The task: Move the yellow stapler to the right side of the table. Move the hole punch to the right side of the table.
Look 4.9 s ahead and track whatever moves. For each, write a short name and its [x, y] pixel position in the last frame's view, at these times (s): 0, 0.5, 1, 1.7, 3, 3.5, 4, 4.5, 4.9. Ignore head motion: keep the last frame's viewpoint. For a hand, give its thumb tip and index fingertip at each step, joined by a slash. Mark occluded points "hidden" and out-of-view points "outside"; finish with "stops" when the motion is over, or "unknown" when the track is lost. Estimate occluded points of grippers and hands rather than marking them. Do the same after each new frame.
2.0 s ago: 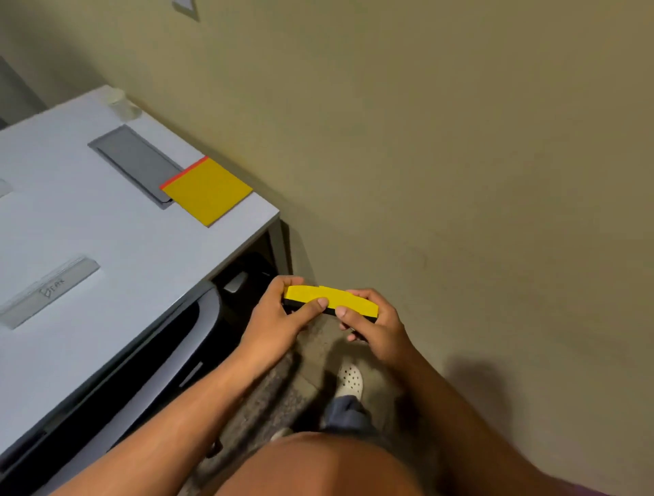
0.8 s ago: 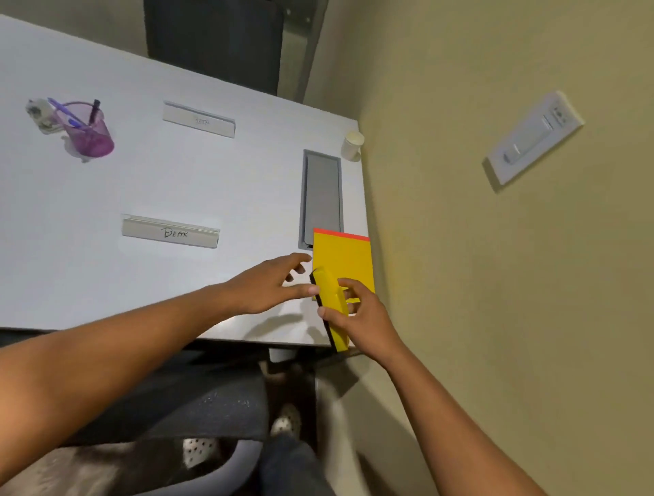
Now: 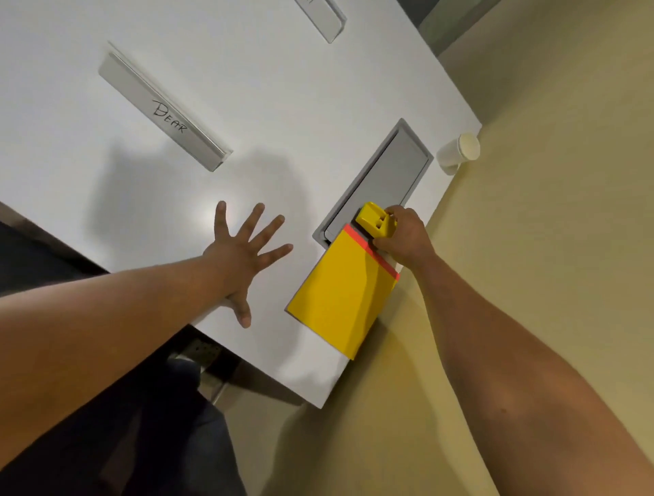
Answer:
yellow stapler: [376, 222] [383, 227] [388, 233] stops
right hand: [370, 242]/[384, 214] [384, 258]/[397, 228] [393, 268]/[404, 236] [391, 269]/[407, 230] unknown

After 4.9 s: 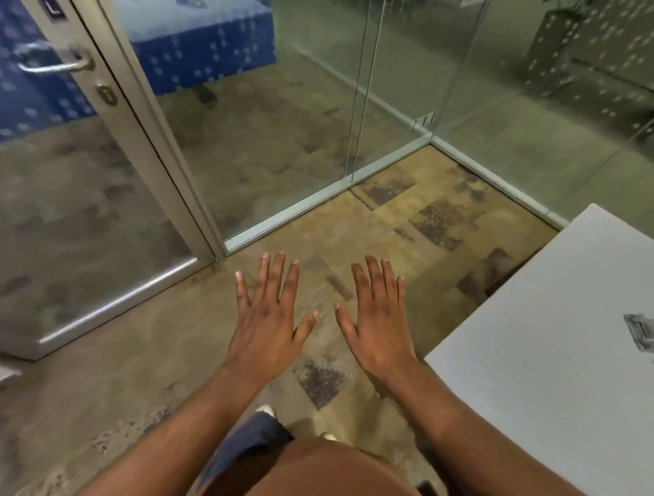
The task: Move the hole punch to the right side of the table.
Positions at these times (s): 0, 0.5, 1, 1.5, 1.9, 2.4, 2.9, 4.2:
grey metal hole punch: [642, 331] [642, 331] [642, 331] [642, 331] [642, 331] [642, 331] [642, 331] outside
left hand: [314, 309]/[290, 261] [351, 196]/[346, 161] [441, 177]/[450, 153] [532, 179]/[547, 161] [582, 186]/[604, 179] [619, 240]/[648, 247] [624, 300]/outside outside
right hand: [341, 299]/[359, 264] [369, 193]/[391, 173] [462, 175]/[493, 169] [548, 181]/[578, 184] [594, 194]/[626, 207] [630, 250]/outside outside outside

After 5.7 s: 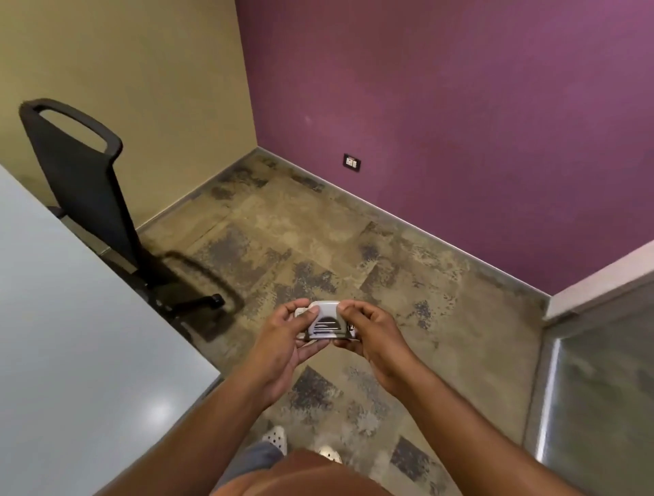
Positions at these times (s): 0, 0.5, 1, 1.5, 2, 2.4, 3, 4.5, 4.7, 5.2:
grey metal hole punch: [327, 320] [319, 213] [289, 139] [264, 89] [217, 72] [137, 58] [59, 70] outside outside outside
left hand: [316, 311]/[313, 305] [312, 204]/[309, 204] [283, 125]/[280, 132] [255, 81]/[255, 83] [206, 67]/[208, 69] [124, 54]/[127, 62] [45, 67]/[47, 75] outside outside outside
right hand: [341, 307]/[335, 310] [328, 200]/[324, 204] [298, 129]/[296, 133] [271, 82]/[269, 86] [222, 65]/[221, 69] [140, 50]/[139, 54] [59, 65]/[59, 68] outside outside outside

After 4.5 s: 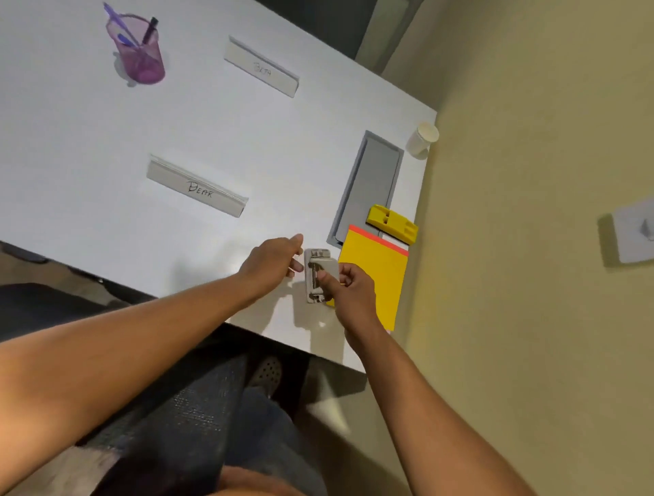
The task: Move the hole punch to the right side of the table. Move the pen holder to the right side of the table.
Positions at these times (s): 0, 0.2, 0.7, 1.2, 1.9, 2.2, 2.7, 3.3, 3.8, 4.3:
grey metal hole punch: [320, 275] [340, 245] [405, 185] [404, 197] stops
left hand: [299, 233]/[302, 258] [297, 249]/[289, 243] [304, 261]/[307, 237] [305, 259]/[307, 239] [311, 265]/[308, 236] [312, 263]/[307, 237] [316, 286]/[325, 233] [289, 381]/[295, 306] outside unknown
right hand: [321, 274]/[327, 274] [341, 244]/[345, 245] [405, 184]/[414, 185] [405, 196]/[410, 196] [414, 187]/[428, 187] [369, 255]/[381, 238] [351, 298]/[380, 268] [343, 384]/[386, 337] outside/[187, 419] unknown

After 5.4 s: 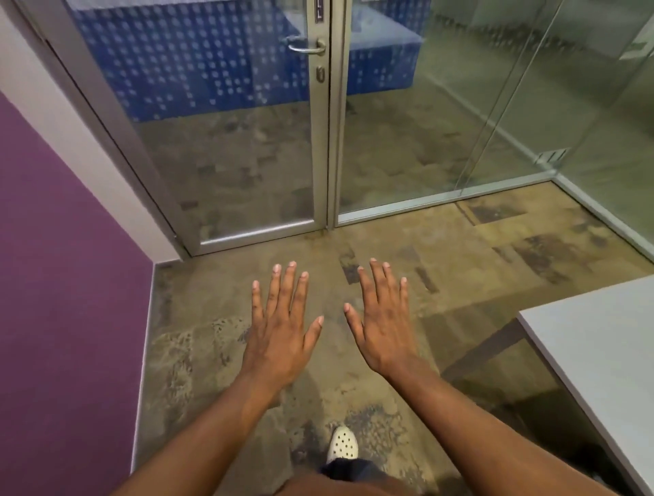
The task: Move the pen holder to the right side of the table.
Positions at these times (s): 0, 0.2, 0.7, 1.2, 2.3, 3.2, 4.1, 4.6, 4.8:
left hand: [318, 315]/[299, 272] [334, 268]/[316, 228] [376, 174]/[371, 145] [448, 146]/[455, 123] [647, 150]/outside outside outside outside outside
right hand: [351, 301]/[365, 268] [363, 253]/[377, 224] [398, 172]/[414, 158] [468, 144]/[492, 137] outside outside outside outside outside

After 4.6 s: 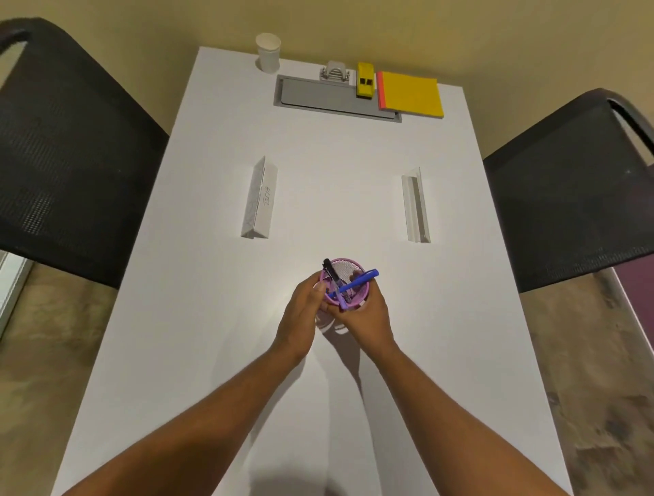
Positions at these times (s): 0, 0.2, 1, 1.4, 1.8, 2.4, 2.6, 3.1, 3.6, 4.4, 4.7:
purple mesh pen holder with pens: [343, 285] [343, 301] outside outside outside outside outside outside outside outside outside
left hand: [319, 281]/[329, 273] [300, 283]/[315, 281] outside outside unknown
right hand: [322, 302]/[349, 274] [322, 321]/[351, 287] outside outside unknown

